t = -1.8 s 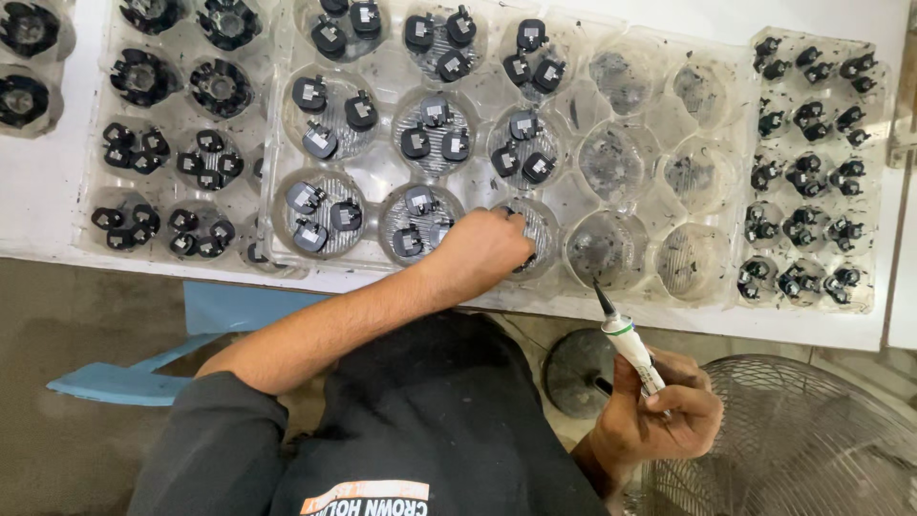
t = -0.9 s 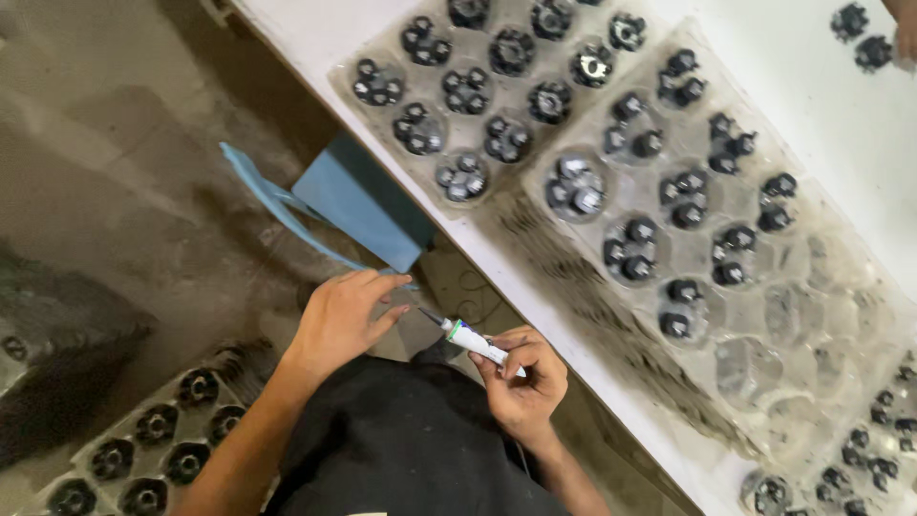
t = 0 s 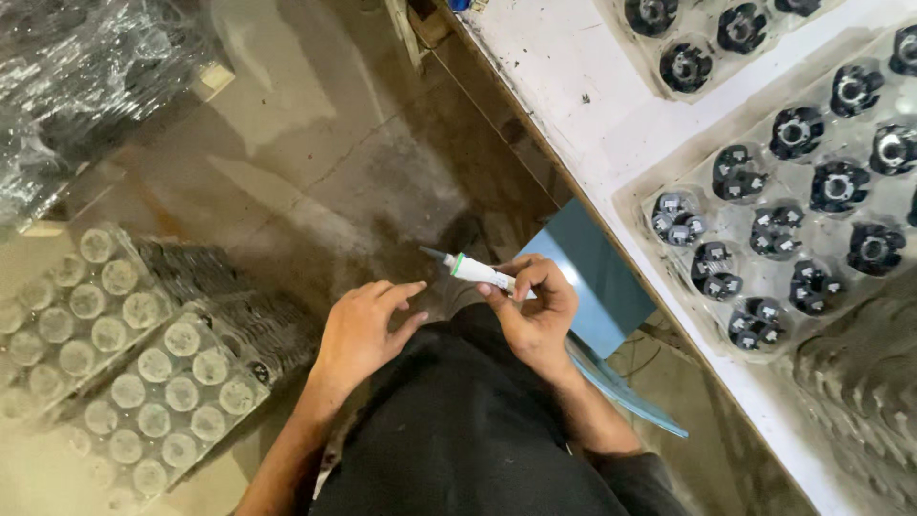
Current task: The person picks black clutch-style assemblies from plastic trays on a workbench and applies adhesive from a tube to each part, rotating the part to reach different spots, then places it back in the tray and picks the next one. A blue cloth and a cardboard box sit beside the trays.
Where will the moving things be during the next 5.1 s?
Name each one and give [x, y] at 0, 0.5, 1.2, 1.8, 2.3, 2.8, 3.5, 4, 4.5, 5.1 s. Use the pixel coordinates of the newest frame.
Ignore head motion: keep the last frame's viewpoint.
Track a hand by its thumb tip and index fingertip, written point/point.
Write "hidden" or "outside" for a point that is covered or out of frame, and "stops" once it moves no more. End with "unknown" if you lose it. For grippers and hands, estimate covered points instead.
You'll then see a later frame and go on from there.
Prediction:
white adhesive tube: [480, 274] [523, 71] outside outside outside outside outside outside outside outside
blue cloth: [458, 4] [458, 4] [505, 22] [469, 41] [457, 24] [470, 7] [462, 32] [472, 40] stops
left hand: [422, 319]/[421, 287] [459, 61]/[468, 33] outside outside outside outside outside outside outside outside
right hand: [485, 286]/[517, 296] [524, 89]/[554, 96] outside outside outside outside outside outside outside outside

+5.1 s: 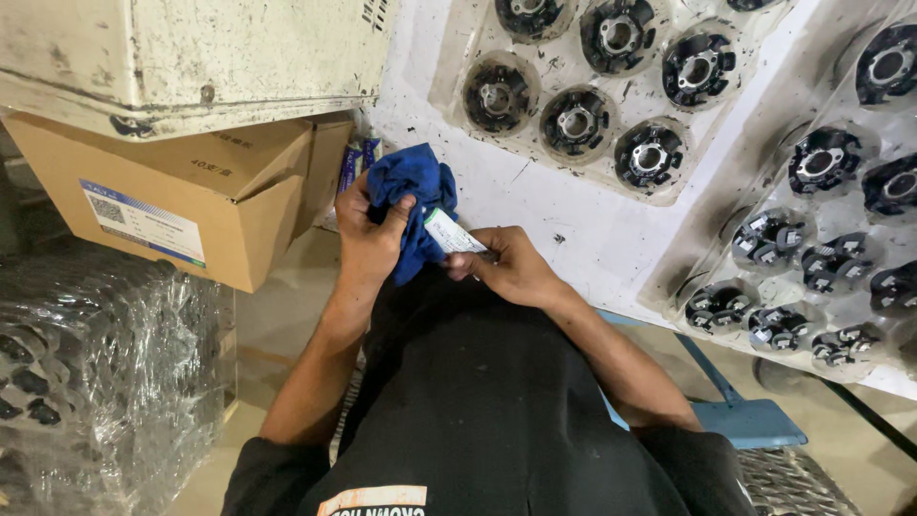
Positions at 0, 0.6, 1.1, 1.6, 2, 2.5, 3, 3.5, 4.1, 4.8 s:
white adhesive tube: [450, 232] [446, 239] [449, 243] [453, 240] [454, 239] [460, 246] [464, 248] [460, 252] [512, 252] [488, 253]
blue cloth: [413, 198] [412, 196] [417, 198] [419, 192] [416, 184] [425, 190] [435, 193] [430, 192] [491, 198] [464, 188]
left hand: [413, 194]/[409, 176] [412, 193]/[408, 175] [420, 200]/[410, 177] [422, 196]/[412, 171] [418, 195]/[408, 170] [432, 200]/[423, 181] [440, 205]/[425, 201] [433, 201]/[424, 182] [493, 205]/[489, 198] [469, 197]/[464, 179]
right hand: [458, 260]/[453, 262] [459, 252]/[448, 268] [447, 266]/[455, 264] [471, 248]/[472, 263] [475, 264]/[462, 258] [477, 279]/[455, 270] [472, 275]/[457, 279] [477, 284]/[455, 280] [512, 276]/[503, 283] [500, 285]/[491, 287]

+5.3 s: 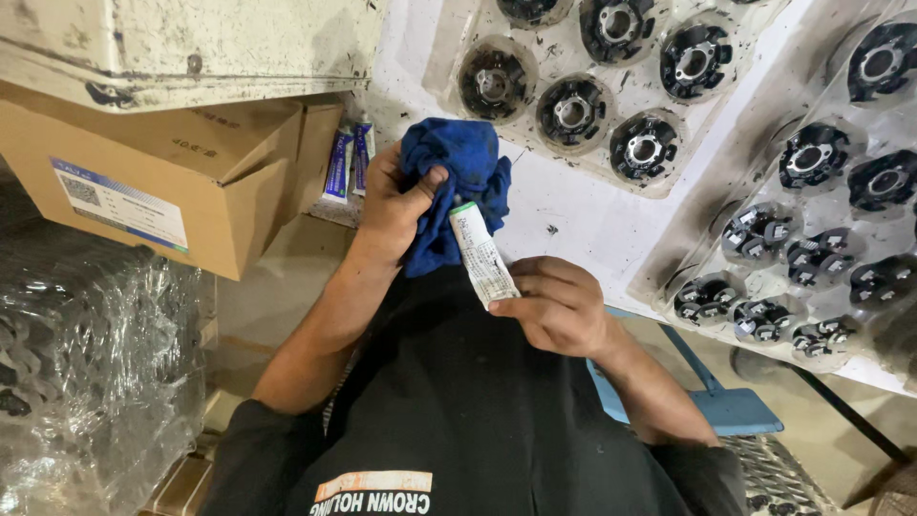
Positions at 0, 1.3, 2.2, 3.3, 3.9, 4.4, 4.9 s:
white adhesive tube: [480, 254] [482, 259] [485, 259] [477, 220] [466, 225] [522, 207] [596, 214]
blue cloth: [453, 179] [458, 194] [428, 203] [417, 208] [406, 231] [388, 169] [392, 162]
left hand: [448, 167]/[444, 159] [465, 208]/[457, 192] [424, 230]/[404, 182] [420, 205]/[408, 208] [400, 228]/[400, 197] [389, 224]/[372, 159] [520, 120]/[492, 89]
right hand: [506, 303]/[496, 295] [494, 286]/[506, 297] [503, 299]/[504, 241] [491, 234]/[497, 206] [481, 238]/[486, 215] [545, 220]/[534, 195] [616, 233]/[609, 202]

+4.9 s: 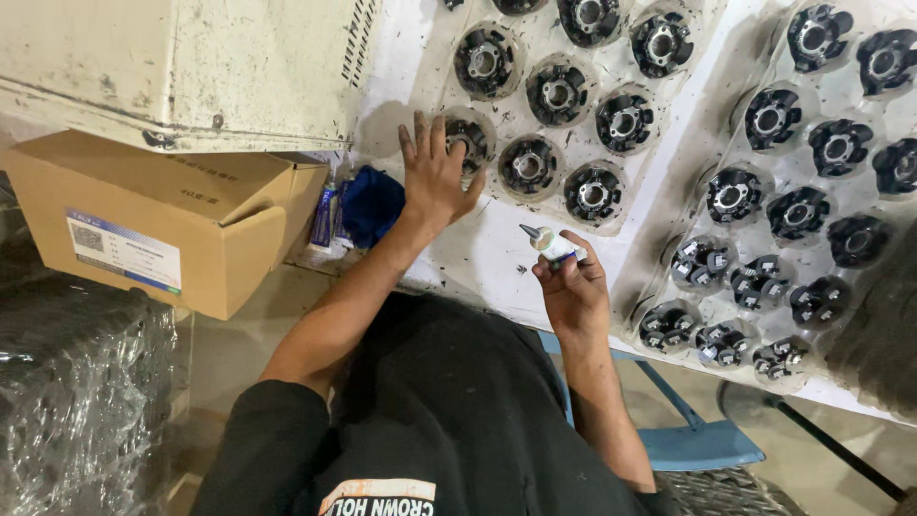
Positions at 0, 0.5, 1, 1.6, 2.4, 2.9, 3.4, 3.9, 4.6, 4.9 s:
white adhesive tube: [555, 247] [578, 261] [564, 327] [548, 319] [550, 318] [565, 310] [559, 303] [557, 298] [584, 220] [575, 220]
black round clutch-style assembly: [463, 143] [452, 187] [378, 202] [371, 172] [347, 120] [363, 109] [410, 100] [446, 111] [480, 114] [452, 115]
black round clutch-style assembly: [486, 62] [486, 62] [486, 62] [486, 62] [486, 62] [486, 62] [486, 62] [486, 62] [486, 62] [491, 44]
left hand: [483, 171]/[458, 146] [442, 235]/[437, 148] [423, 275]/[467, 224] [449, 276]/[478, 228] [394, 212]/[444, 192] [394, 200]/[446, 169] [410, 195]/[462, 170] [413, 189]/[465, 169] [475, 114]/[479, 106] [500, 94]/[483, 74]
right hand: [574, 262]/[565, 236] [596, 285]/[602, 252] [574, 355]/[601, 324] [556, 330]/[586, 318] [556, 335]/[589, 323] [575, 317]/[610, 319] [575, 319]/[598, 315] [570, 309]/[601, 308] [597, 242]/[605, 221] [587, 240]/[594, 217]

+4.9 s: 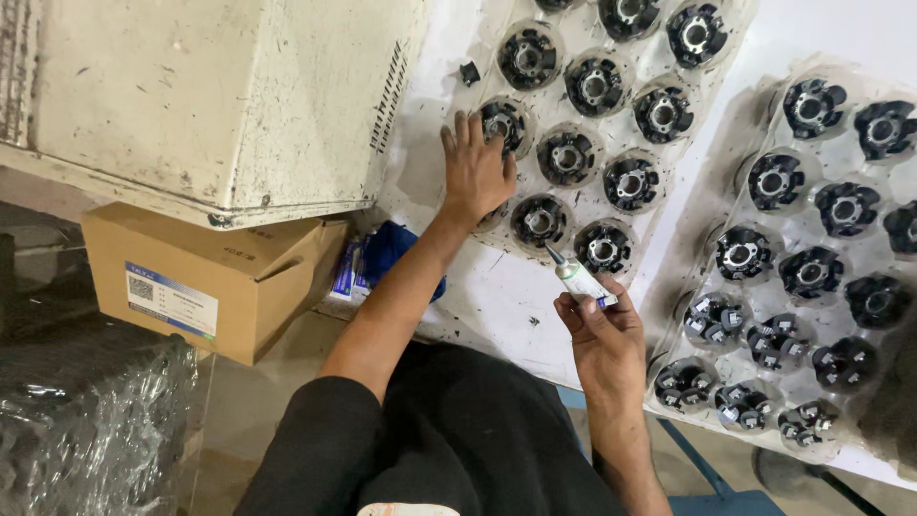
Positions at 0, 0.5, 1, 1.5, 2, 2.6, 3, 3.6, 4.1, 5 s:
white adhesive tube: [582, 281] [590, 278] [566, 309] [555, 399] [536, 395] [541, 398] [558, 389] [554, 392] [559, 391] [560, 338]
black round clutch-style assembly: [500, 126] [515, 170] [472, 233] [440, 321] [423, 317] [431, 305] [441, 302] [463, 297] [479, 301] [511, 135]
left hand: [512, 161]/[496, 143] [524, 178]/[500, 182] [444, 237]/[478, 191] [452, 336]/[483, 297] [447, 333]/[480, 299] [430, 304]/[468, 285] [410, 278]/[458, 252] [433, 274]/[478, 260] [440, 271]/[491, 261] [497, 109]/[501, 100]
right hand: [594, 301]/[600, 279] [598, 301]/[605, 276] [577, 334]/[588, 311] [553, 422]/[590, 412] [549, 407]/[566, 416] [554, 405]/[569, 416] [566, 397]/[588, 412] [547, 405]/[581, 411] [555, 399]/[588, 412] [569, 357]/[587, 348]

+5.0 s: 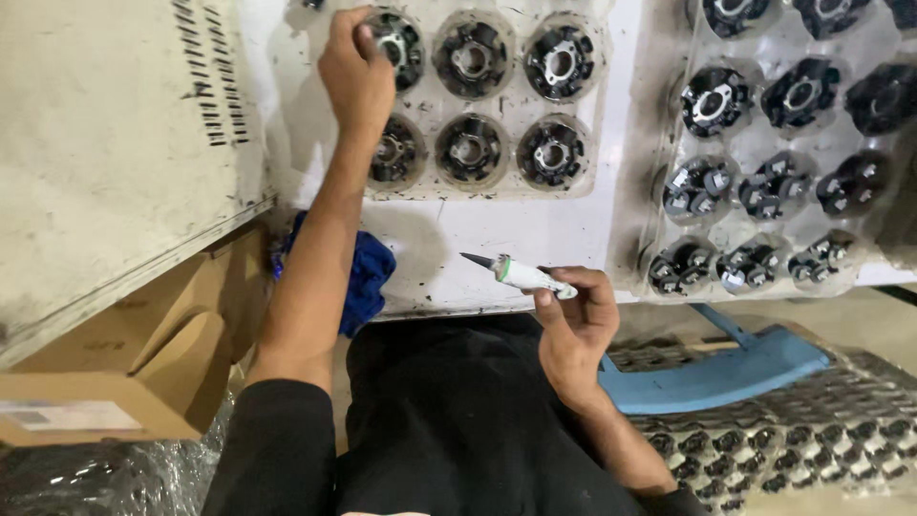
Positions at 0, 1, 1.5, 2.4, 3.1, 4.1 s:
white adhesive tube: [527, 277] [445, 307] [413, 340] [439, 274] [613, 233] [655, 281]
black round clutch-style assembly: [390, 52] [398, 70] stops
blue chair: [709, 358] [696, 366] [636, 382] [624, 408] hidden hidden
left hand: [368, 20]/[369, 5] [465, 309]/[461, 299] [432, 346]/[428, 334] [459, 269]/[466, 265] [606, 219]/[594, 181] [560, 276]/[555, 248]
right hand: [542, 295]/[559, 277] [568, 360]/[597, 355] [529, 390]/[546, 391] [578, 362]/[594, 364] [614, 246]/[612, 221] [668, 296]/[669, 273]

